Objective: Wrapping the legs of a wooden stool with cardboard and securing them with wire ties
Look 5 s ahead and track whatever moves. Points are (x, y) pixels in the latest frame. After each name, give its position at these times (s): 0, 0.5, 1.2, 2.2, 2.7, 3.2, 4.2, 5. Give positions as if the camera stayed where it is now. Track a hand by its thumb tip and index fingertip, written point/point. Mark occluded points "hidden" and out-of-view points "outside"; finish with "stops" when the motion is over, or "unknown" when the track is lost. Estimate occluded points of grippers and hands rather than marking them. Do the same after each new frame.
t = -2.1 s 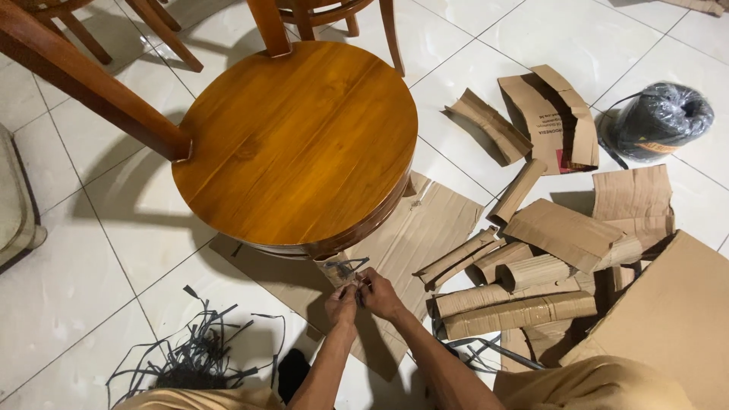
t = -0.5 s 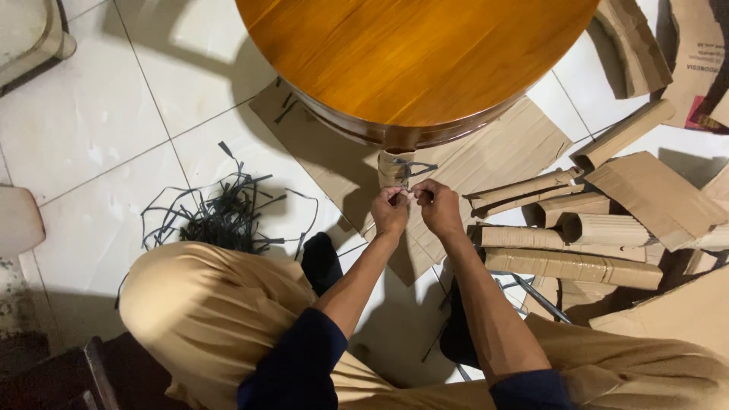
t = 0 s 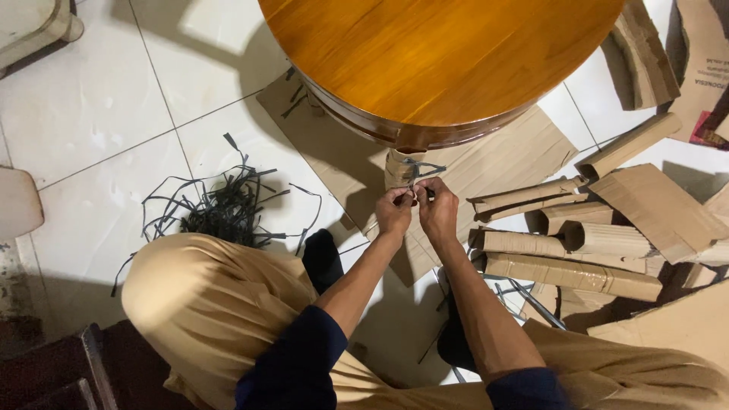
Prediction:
left hand: (413, 194)/(410, 192) (410, 191)/(408, 188) (409, 190)/(404, 187) (407, 193)/(405, 187) (408, 189)/(407, 189) (398, 196)/(394, 193) unknown
right hand: (419, 187)/(418, 187) (417, 188)/(414, 186) (416, 189)/(412, 185) (418, 187)/(414, 190) (421, 182)/(415, 188) (430, 171)/(428, 171) (675, 166)/(670, 160) (615, 140)/(610, 131)

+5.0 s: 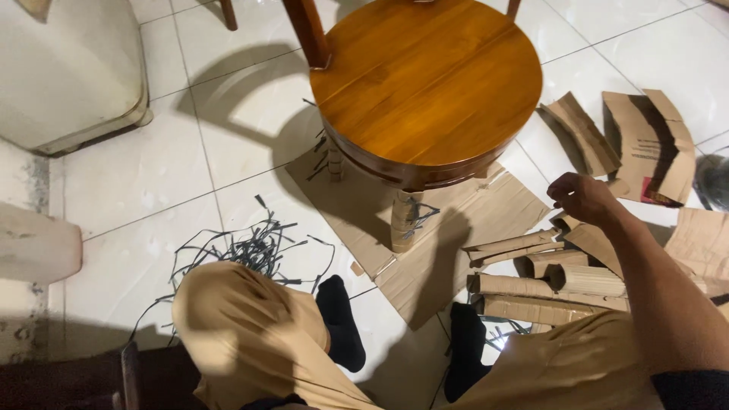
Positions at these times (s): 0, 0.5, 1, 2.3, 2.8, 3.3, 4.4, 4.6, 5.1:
dark grey plastic tie strip: hidden hidden hidden (360, 264) (396, 273) (404, 258) (386, 268) (387, 276) (386, 267)
right hand: (555, 198)/(552, 193) (494, 180)/(497, 181) (470, 252)/(478, 257) (396, 279)/(405, 288) (402, 267)/(396, 266) (424, 259)/(419, 260) (398, 248)/(399, 249) (396, 260)/(399, 249) (405, 249)/(410, 247)

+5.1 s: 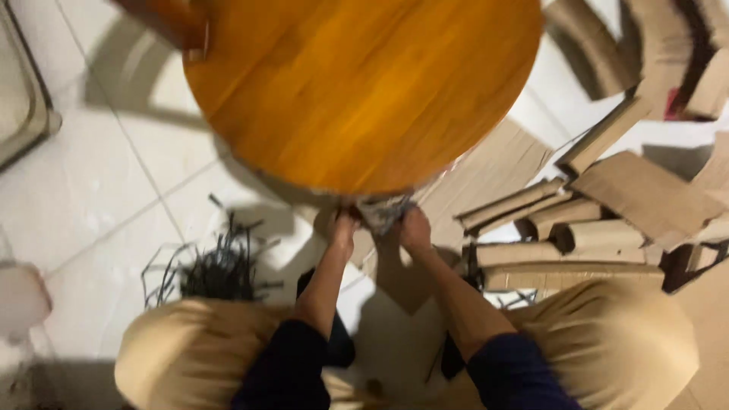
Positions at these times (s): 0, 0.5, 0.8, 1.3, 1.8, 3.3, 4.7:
left hand: (348, 213)/(338, 211) (352, 221)/(353, 223) (366, 231)/(362, 232) (371, 223)/(368, 226) (383, 229)/(378, 230) (382, 242)/(382, 239) (381, 222)/(378, 225)
right hand: (395, 217)/(401, 213) (392, 235)/(392, 237) (397, 247)/(393, 242) (392, 253)/(389, 250) (385, 258)/(384, 253) (389, 228)/(387, 228) (388, 226)/(383, 223)

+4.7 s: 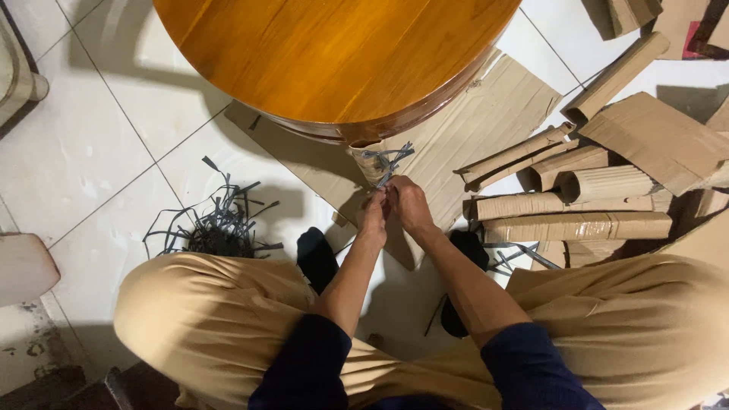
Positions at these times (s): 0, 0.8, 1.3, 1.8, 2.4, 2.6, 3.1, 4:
left hand: (386, 188)/(382, 192) (380, 198)/(380, 199) (370, 208)/(374, 211) (381, 196)/(379, 197) (382, 192)/(380, 194) (383, 189)/(378, 192) (386, 182)/(381, 185) (395, 183)/(385, 187)
right hand: (391, 191)/(386, 188) (405, 185)/(404, 186) (403, 177)/(403, 173) (403, 176)/(400, 171) (404, 176)/(402, 175) (404, 172)/(406, 173) (402, 194)/(403, 198) (395, 191)/(394, 185)

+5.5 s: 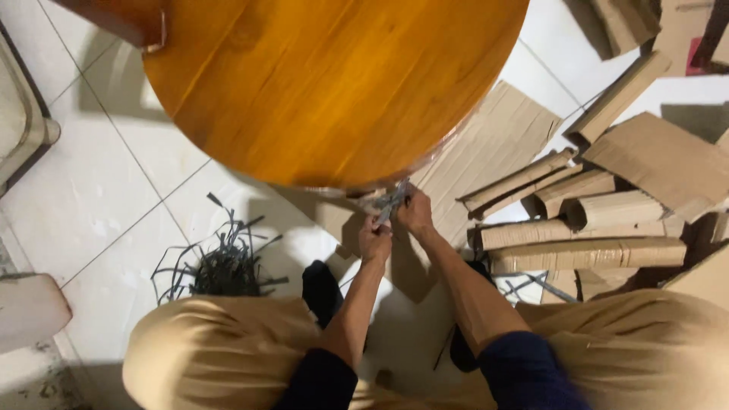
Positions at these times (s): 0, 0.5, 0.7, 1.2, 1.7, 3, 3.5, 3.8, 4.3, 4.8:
dark grey plastic tie strip: (391, 216) (392, 212) (391, 209) (394, 215) (388, 211) (402, 203) (395, 209) (393, 213) stops
left hand: (389, 218)/(385, 218) (390, 213)/(382, 217) (392, 209)/(385, 214) (393, 202)/(388, 204) (398, 200)/(388, 203) (385, 201)/(395, 199) (402, 199)/(391, 205) (399, 203)/(390, 204) stops
right hand: (402, 197)/(399, 196) (397, 194)/(395, 191) (403, 192)/(404, 192) (407, 209)/(408, 211) (397, 210)/(394, 195) (410, 205)/(410, 205) (402, 201)/(403, 203) (402, 203)/(400, 203) (396, 207)/(398, 205) (398, 210)/(396, 209)

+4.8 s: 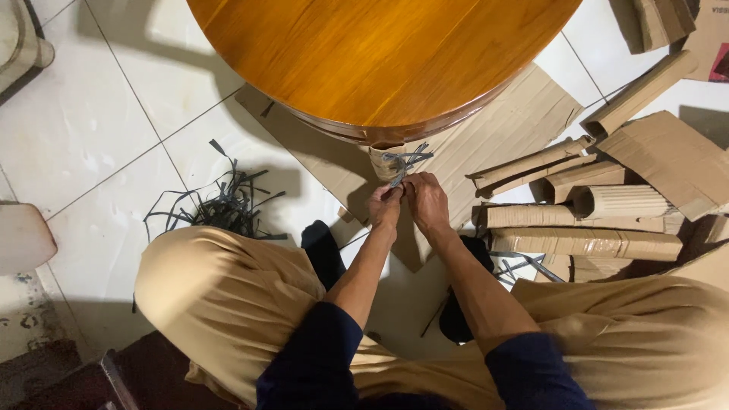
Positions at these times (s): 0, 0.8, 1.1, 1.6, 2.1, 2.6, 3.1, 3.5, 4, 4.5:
dark grey plastic tie strip: (404, 184) (403, 185) (402, 184) (401, 184) (401, 182) (409, 181) (419, 179) stops
dark grey plastic tie strip: hidden hidden hidden hidden hidden hidden hidden hidden (287, 245) (341, 215)
left hand: (401, 184)/(395, 185) (398, 185)/(393, 182) (399, 184)/(395, 181) (400, 182)/(394, 183) (398, 181)/(393, 182) (396, 185)/(398, 188) (369, 195)/(363, 192) (330, 212)/(320, 206) (309, 219)/(293, 231) (388, 221)/(386, 224)
right hand: (406, 186)/(404, 184) (405, 184)/(406, 182) (404, 185)/(404, 183) (404, 186)/(402, 178) (404, 179)/(401, 180) (418, 166)/(415, 173) (426, 200)/(429, 202) (397, 216)/(400, 215) (394, 220)/(401, 218) (378, 206)/(381, 216)

